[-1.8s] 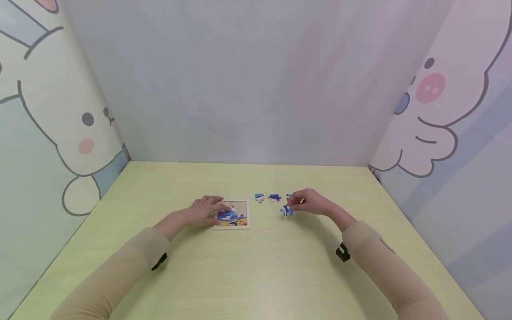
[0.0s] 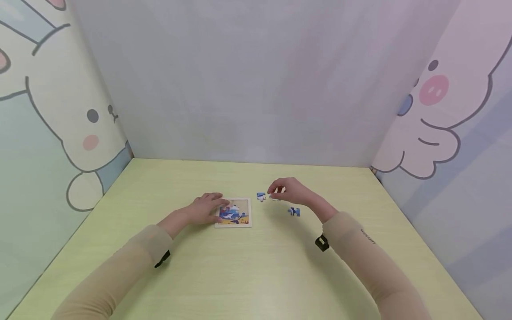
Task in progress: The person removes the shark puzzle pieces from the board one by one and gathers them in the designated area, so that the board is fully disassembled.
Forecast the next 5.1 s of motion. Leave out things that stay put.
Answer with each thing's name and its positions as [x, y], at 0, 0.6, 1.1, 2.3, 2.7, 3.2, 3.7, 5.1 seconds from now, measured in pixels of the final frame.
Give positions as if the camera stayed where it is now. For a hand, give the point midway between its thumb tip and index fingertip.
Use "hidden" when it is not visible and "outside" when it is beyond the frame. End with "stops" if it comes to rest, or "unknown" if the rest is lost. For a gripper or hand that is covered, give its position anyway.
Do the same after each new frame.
light blue and white puzzle piece: [234, 212] [234, 212] [234, 212] [234, 211] [234, 210] [234, 208] [240, 206] [279, 208]
right hand: [270, 197] [243, 200] [234, 210] [235, 212] [235, 210] [235, 206] [239, 202] [281, 204]

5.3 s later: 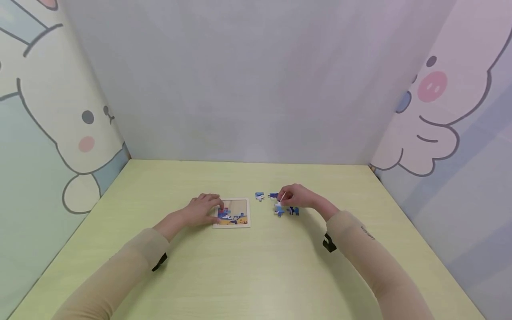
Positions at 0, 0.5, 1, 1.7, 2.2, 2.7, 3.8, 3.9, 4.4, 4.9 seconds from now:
purple and blue puzzle piece: [223, 212] [223, 212] [223, 212] [223, 212] [223, 212] [223, 212] [224, 212] [224, 212] [224, 211] [234, 206]
right hand: [280, 205] [280, 205] [274, 199] [244, 197] [230, 206] [227, 214] [225, 211] [225, 211] [225, 210] [236, 204]

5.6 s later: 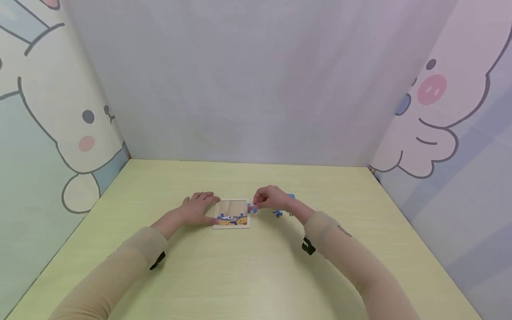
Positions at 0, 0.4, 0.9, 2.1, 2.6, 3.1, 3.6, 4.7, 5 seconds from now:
purple and blue puzzle piece: [253, 208] [261, 211] [263, 211] hidden hidden hidden hidden [263, 211] [263, 211]
orange and blue corner puzzle piece: [242, 220] [242, 220] [242, 220] [242, 220] [243, 220] [242, 220] [241, 218] [267, 211] [280, 216]
right hand: [255, 208] [263, 211] [264, 208] [242, 221] [242, 221] [242, 220] [242, 219] [267, 209] [280, 214]

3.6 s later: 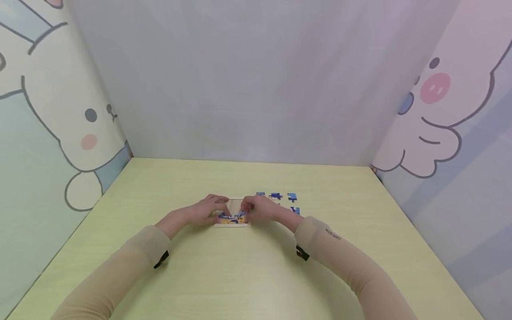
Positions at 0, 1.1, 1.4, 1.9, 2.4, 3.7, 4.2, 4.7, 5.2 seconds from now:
orange and blue corner puzzle piece: [242, 217] [268, 210] [281, 215] [294, 225] stops
right hand: [243, 218] [268, 208] [281, 213] [295, 223] [298, 222] [269, 203] [248, 205] [235, 217] [232, 220]

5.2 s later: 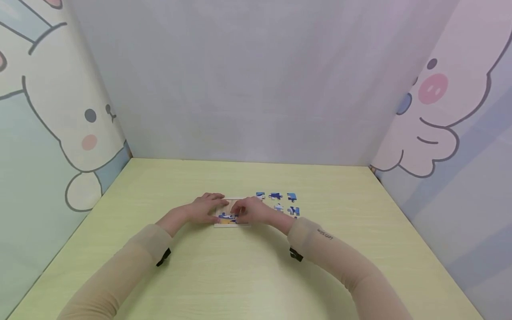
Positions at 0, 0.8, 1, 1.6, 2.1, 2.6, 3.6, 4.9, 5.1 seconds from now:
navy, white and yellow puzzle piece: [233, 220] [232, 219] [232, 218] [231, 218] [240, 210] [255, 206] [277, 223] stops
right hand: [233, 220] [231, 221] [231, 220] [230, 217] [238, 209] [255, 206] [278, 222] [262, 211] [256, 211]

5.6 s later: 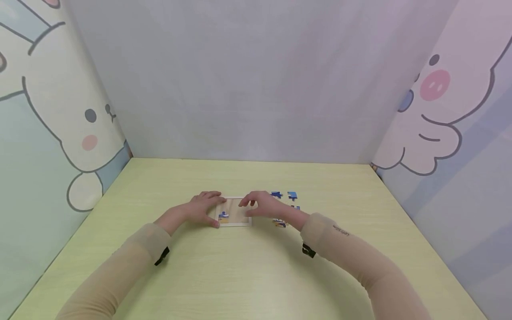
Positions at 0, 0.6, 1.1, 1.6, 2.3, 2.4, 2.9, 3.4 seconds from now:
yellow and blue corner puzzle piece: [224, 218] [224, 218] [224, 218] [223, 217] [226, 216] [227, 217] [242, 214] [259, 219]
right hand: [241, 213] [227, 220] [225, 219] [224, 216] [226, 213] [228, 213] [242, 211] [258, 216]

